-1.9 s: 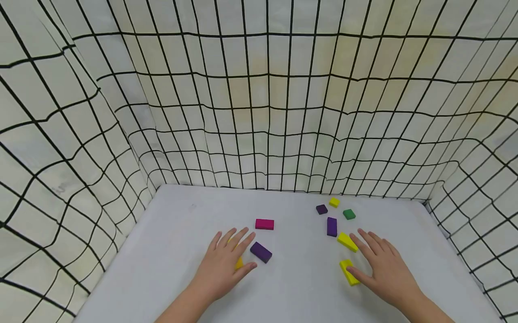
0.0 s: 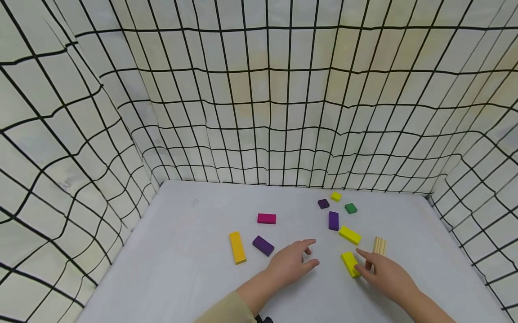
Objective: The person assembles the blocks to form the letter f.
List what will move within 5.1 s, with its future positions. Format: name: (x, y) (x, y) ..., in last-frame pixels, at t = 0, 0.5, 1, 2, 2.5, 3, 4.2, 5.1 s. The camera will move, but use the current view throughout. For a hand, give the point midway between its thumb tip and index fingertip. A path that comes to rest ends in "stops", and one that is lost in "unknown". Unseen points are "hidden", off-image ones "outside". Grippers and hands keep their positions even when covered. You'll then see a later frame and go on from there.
yellow rectangular block: (350, 265) (350, 265) (351, 263) (348, 264) (348, 267) (344, 268) (306, 274) (299, 278)
left hand: (307, 251) (323, 255) (336, 259) (337, 262) (338, 264) (334, 265) (297, 272) (289, 276)
right hand: (342, 259) (343, 260) (341, 260) (337, 260) (339, 261) (334, 260) (299, 267) (291, 271)

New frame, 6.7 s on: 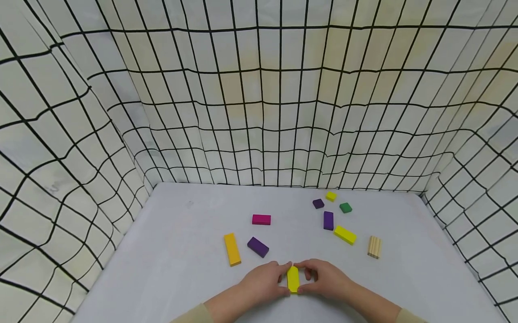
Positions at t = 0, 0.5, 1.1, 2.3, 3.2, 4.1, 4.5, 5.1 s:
purple rectangular block: (258, 247) (258, 247) (258, 247) (260, 246) (263, 248) (272, 248) (282, 244) (289, 251)
left hand: (282, 278) (282, 278) (261, 254) (253, 246) (255, 246) (264, 246) (273, 242) (281, 248)

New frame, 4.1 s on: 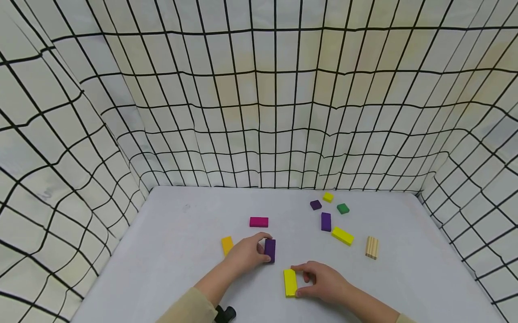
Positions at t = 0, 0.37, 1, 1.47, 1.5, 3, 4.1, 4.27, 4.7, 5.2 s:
purple rectangular block: (270, 250) (279, 246) (287, 253) (288, 257) stops
left hand: (262, 248) (271, 244) (278, 250) (279, 253) (279, 253) (279, 256) (260, 247) (251, 244) (227, 237) (220, 244)

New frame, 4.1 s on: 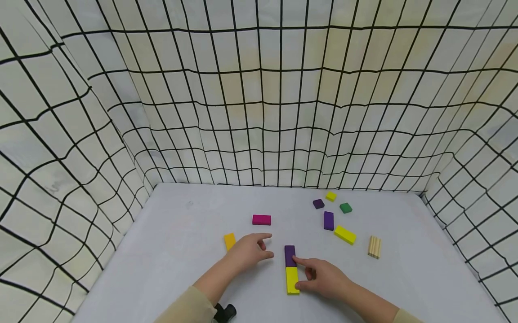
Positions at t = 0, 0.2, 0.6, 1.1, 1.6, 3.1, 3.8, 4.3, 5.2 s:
long orange block: (230, 243) (230, 243) (230, 243) (230, 243) (235, 246) (239, 240) (258, 230) (282, 222) (288, 228)
left hand: (263, 245) (253, 242) (230, 234) (223, 241) (224, 245) (227, 233) (247, 222) (271, 214) (278, 221)

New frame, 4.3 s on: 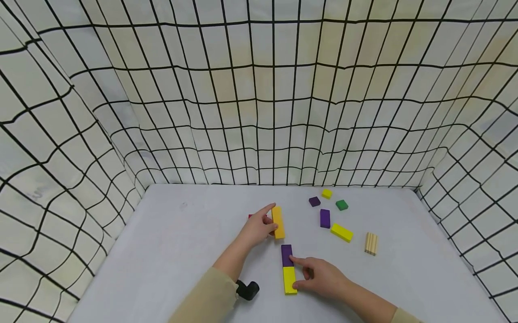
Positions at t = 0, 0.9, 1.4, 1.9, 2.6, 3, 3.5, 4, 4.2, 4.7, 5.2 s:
long orange block: (278, 223) (284, 228) stops
left hand: (267, 214) (274, 221) (274, 221) (275, 222) (275, 224) (275, 224) (275, 224) (275, 224) (275, 224) (271, 219) (254, 216)

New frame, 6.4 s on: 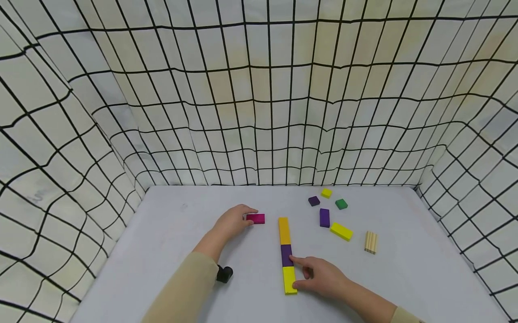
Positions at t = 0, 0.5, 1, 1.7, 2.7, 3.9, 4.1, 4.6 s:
magenta rectangular block: (256, 219) (256, 219) (260, 221) (267, 223) stops
left hand: (246, 217) (246, 217) (249, 220) (257, 222) stops

